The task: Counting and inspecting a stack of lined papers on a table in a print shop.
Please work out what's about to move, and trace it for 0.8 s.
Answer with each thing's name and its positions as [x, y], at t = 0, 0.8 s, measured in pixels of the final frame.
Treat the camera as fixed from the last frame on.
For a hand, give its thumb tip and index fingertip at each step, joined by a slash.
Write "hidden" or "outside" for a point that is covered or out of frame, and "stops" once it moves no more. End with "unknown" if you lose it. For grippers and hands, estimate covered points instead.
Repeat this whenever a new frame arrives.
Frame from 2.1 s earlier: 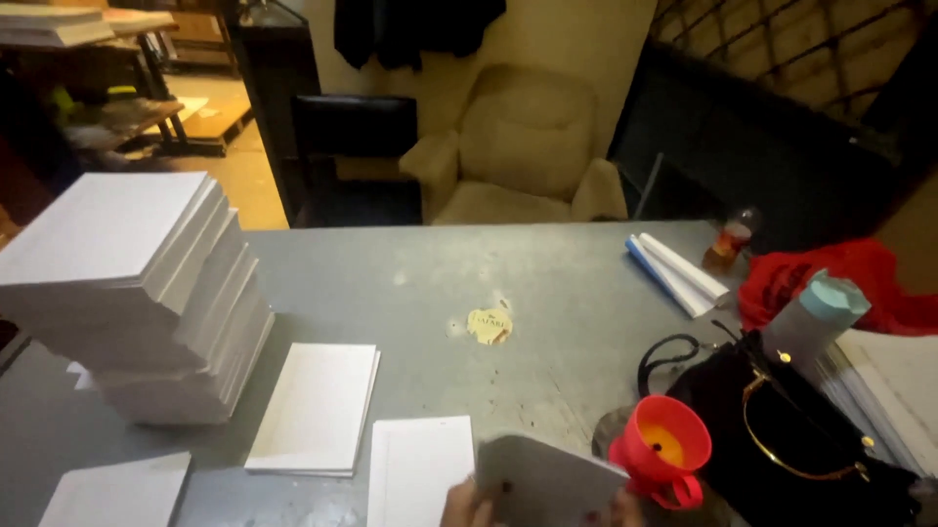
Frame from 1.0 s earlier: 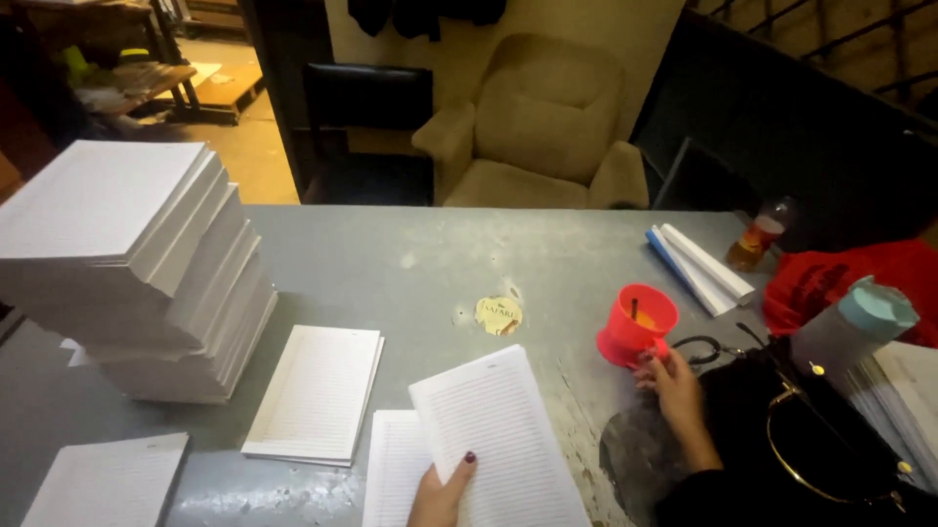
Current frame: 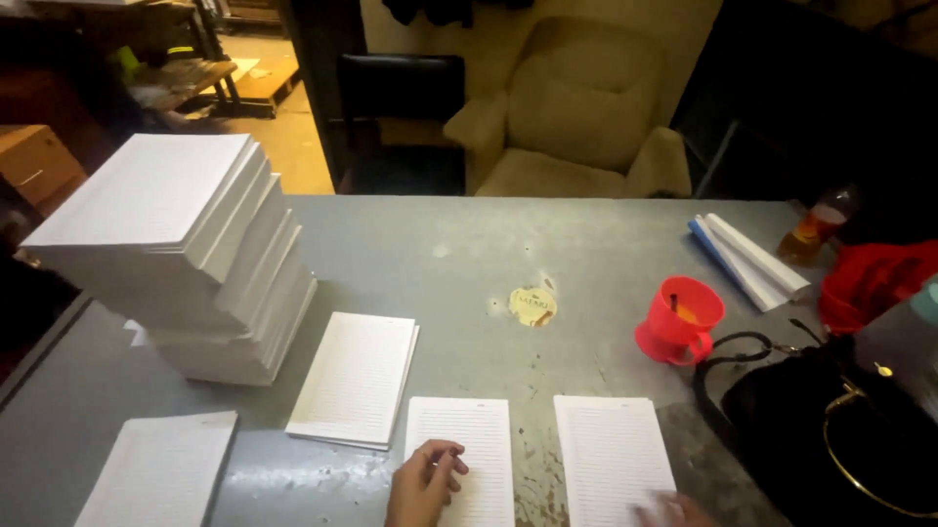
stack of lined paper: [460, 461] [420, 477]
left hand: [450, 454]/[462, 454] [455, 465]/[470, 477]
right hand: [639, 508]/[645, 487] [511, 503]/[522, 474]

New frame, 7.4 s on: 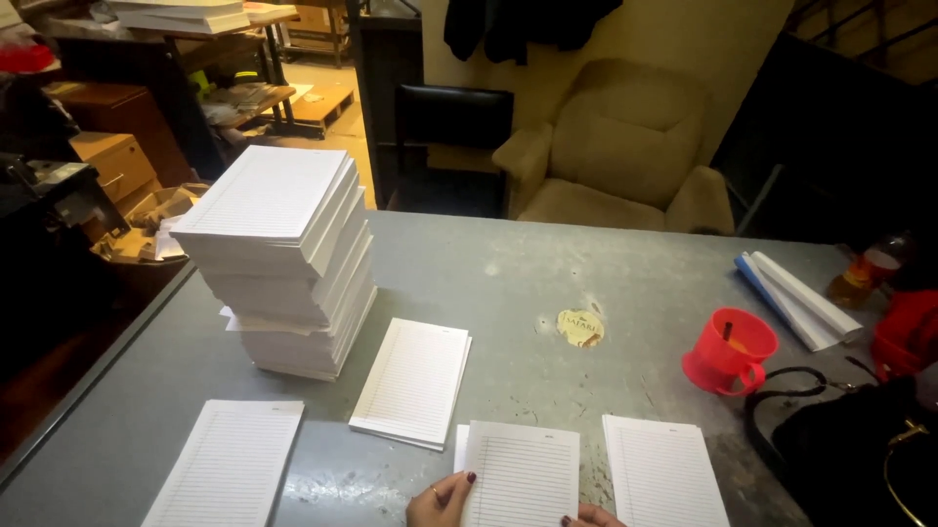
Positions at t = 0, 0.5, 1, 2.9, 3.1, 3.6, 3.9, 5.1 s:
stack of lined paper: [520, 476] [528, 475] [500, 474] [514, 488] [513, 486] [508, 493] stops
left hand: [471, 479]/[471, 475] [491, 475]/[451, 429] [538, 486]/[527, 492] [536, 497]/[527, 505] [528, 495]/[520, 457] [549, 511]/[543, 504] stops

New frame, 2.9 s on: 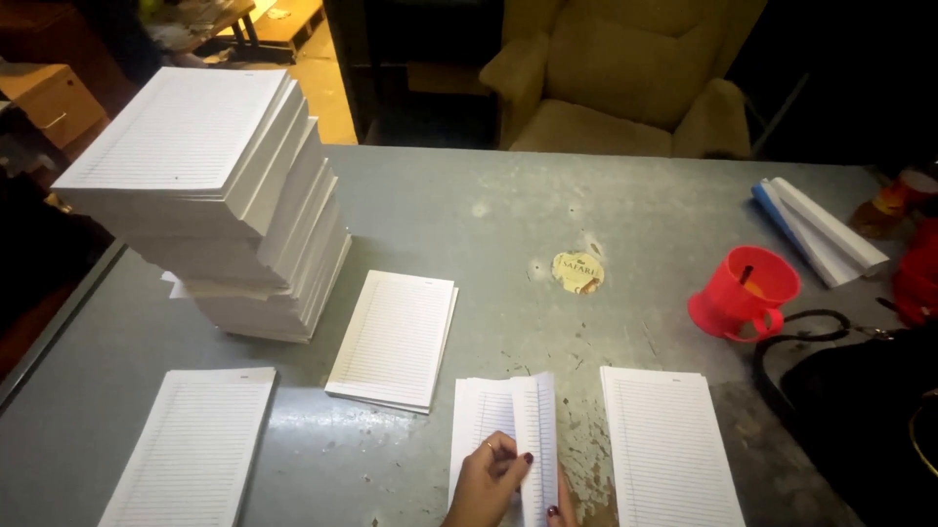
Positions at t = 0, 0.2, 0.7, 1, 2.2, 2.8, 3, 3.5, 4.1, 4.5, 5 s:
left hand: [529, 456]/[519, 465] [520, 456]/[511, 416] [543, 471]/[536, 466] [544, 471]/[537, 466] [544, 474]/[541, 469] [545, 476]/[540, 468] [540, 476]/[534, 466] stops

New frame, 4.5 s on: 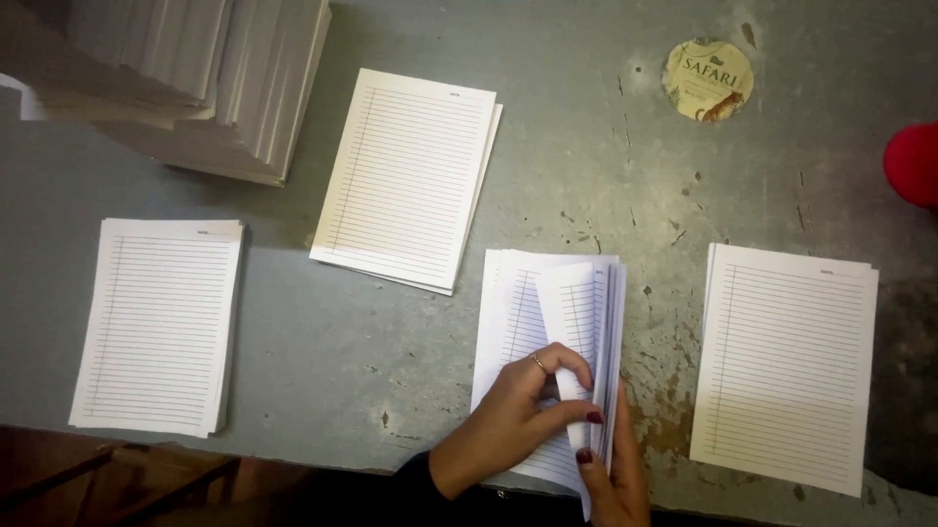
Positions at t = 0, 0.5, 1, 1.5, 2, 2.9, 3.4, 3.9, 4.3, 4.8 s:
left hand: [597, 408]/[588, 390] [597, 408]/[588, 391] [573, 397]/[598, 399] [603, 415]/[595, 405] [599, 408]/[596, 401] [605, 420]/[597, 412] [604, 417]/[598, 410] [564, 399]/[597, 386] [607, 422]/[596, 417] [604, 418]/[600, 414]

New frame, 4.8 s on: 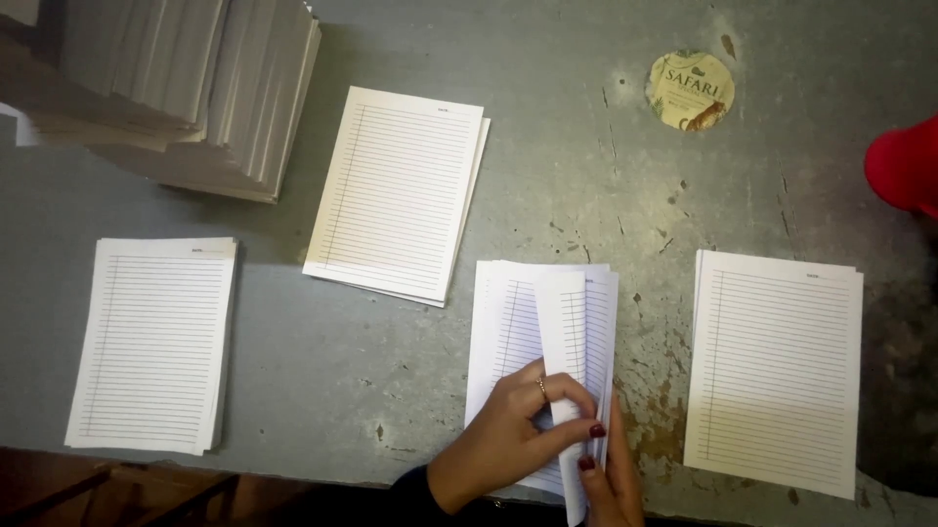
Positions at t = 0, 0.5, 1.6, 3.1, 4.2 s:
left hand: [595, 423]/[591, 419] [592, 419]/[591, 416] [578, 415]/[573, 411] [591, 426]/[588, 426] [588, 419]/[591, 379]

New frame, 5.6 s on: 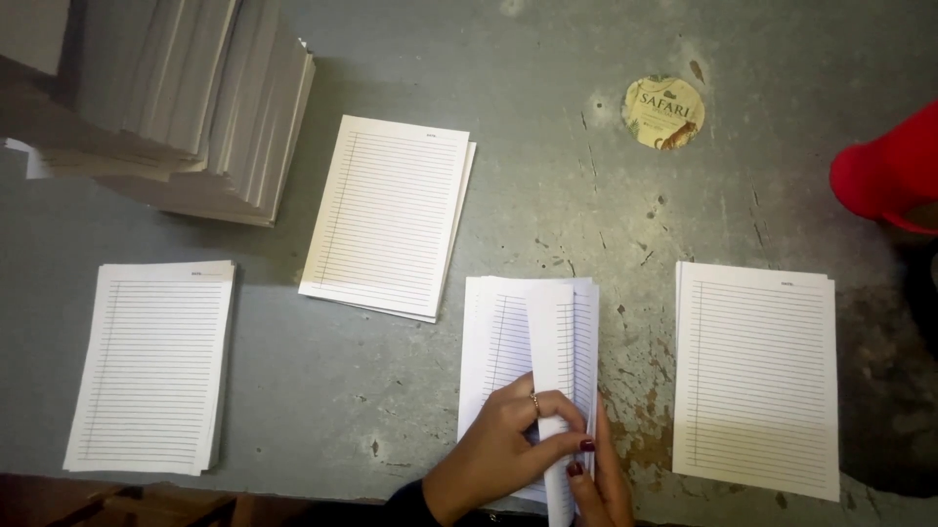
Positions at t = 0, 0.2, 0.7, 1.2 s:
left hand: [586, 437]/[580, 434] [584, 436]/[579, 432] [552, 425]/[577, 407] [589, 441]/[579, 439]

